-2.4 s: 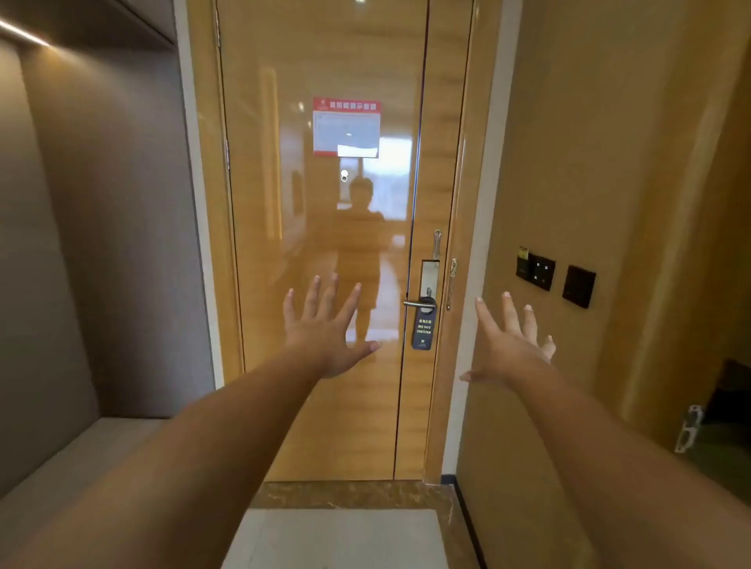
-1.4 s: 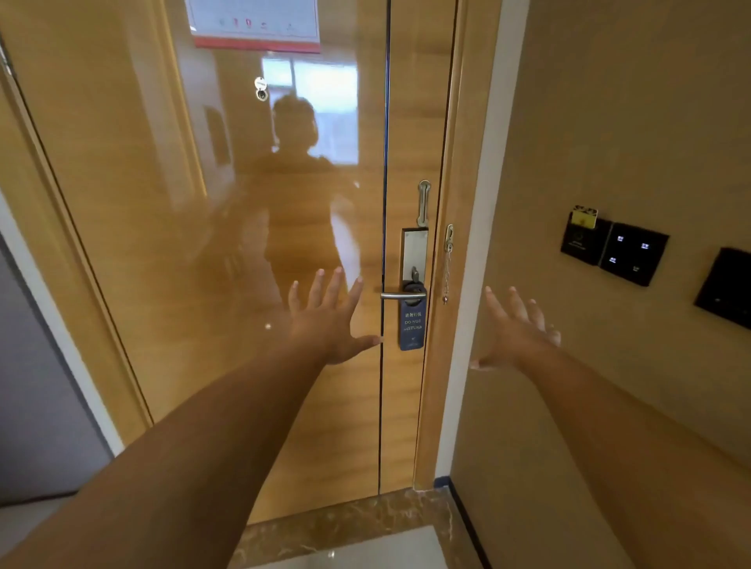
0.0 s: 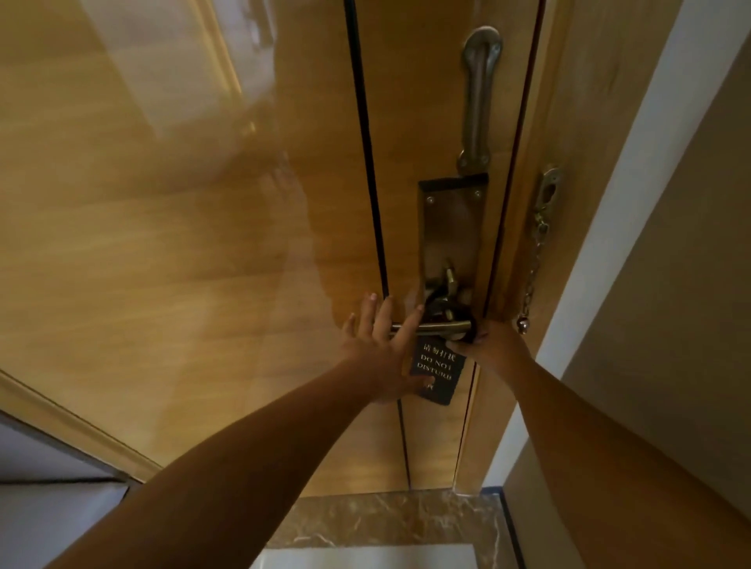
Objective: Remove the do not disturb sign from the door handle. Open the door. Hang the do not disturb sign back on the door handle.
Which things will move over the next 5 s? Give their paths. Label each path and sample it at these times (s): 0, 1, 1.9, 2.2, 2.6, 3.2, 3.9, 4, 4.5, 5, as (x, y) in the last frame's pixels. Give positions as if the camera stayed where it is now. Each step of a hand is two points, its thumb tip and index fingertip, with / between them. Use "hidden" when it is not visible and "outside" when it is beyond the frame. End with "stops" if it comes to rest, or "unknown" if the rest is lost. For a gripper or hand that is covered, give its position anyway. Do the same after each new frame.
dark do not disturb sign: (438, 364) (447, 505) (545, 502) outside outside hidden hidden hidden hidden hidden
glossy wooden door: (270, 246) (270, 246) (311, 260) (263, 275) (180, 389) outside hidden hidden hidden hidden
left hand: (432, 376)/(418, 303) (392, 360)/(384, 297) (455, 381)/(448, 374) (433, 451)/(423, 450) outside unknown
right hand: (445, 343)/(452, 328) (447, 452)/(449, 443) (556, 447)/(554, 444) (533, 511)/(527, 494) outside unknown

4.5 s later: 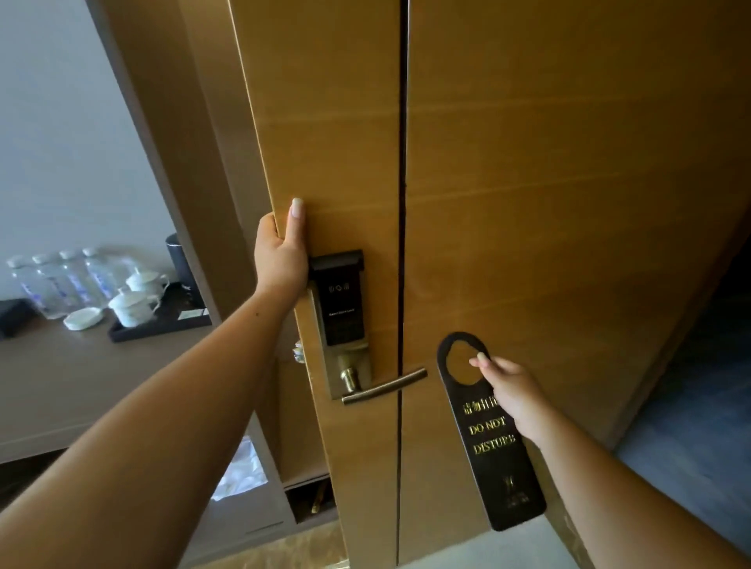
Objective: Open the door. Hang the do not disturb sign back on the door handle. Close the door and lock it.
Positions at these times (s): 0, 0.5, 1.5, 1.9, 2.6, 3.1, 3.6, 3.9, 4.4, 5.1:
dark do not disturb sign: (492, 434) (387, 416) (345, 407) (344, 411) (344, 411) hidden hidden hidden hidden hidden
glossy wooden door: (481, 258) (433, 262) (435, 238) (498, 205) (586, 178) outside outside outside outside outside
left hand: (298, 198)/(300, 214) (292, 191)/(295, 202) (297, 202)/(300, 212) (297, 203)/(300, 214) (380, 326)/(355, 312) outside outside outside unknown
right hand: (479, 353)/(466, 361) (378, 376)/(378, 397) (367, 397)/(375, 406) (441, 323)/(437, 310) (535, 411)/(532, 377) unknown

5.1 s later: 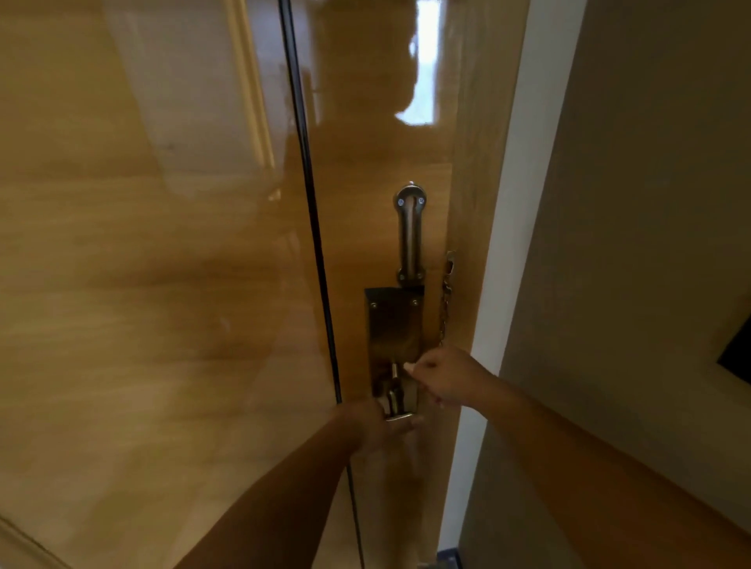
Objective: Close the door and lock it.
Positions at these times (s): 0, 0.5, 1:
glossy wooden door: (241, 287) (255, 268) (259, 292)
left hand: (416, 417)/(385, 432) (409, 378)/(383, 400) (402, 371)/(387, 394)
right hand: (406, 363)/(411, 382) (396, 362)/(390, 366) (393, 353)/(387, 356)

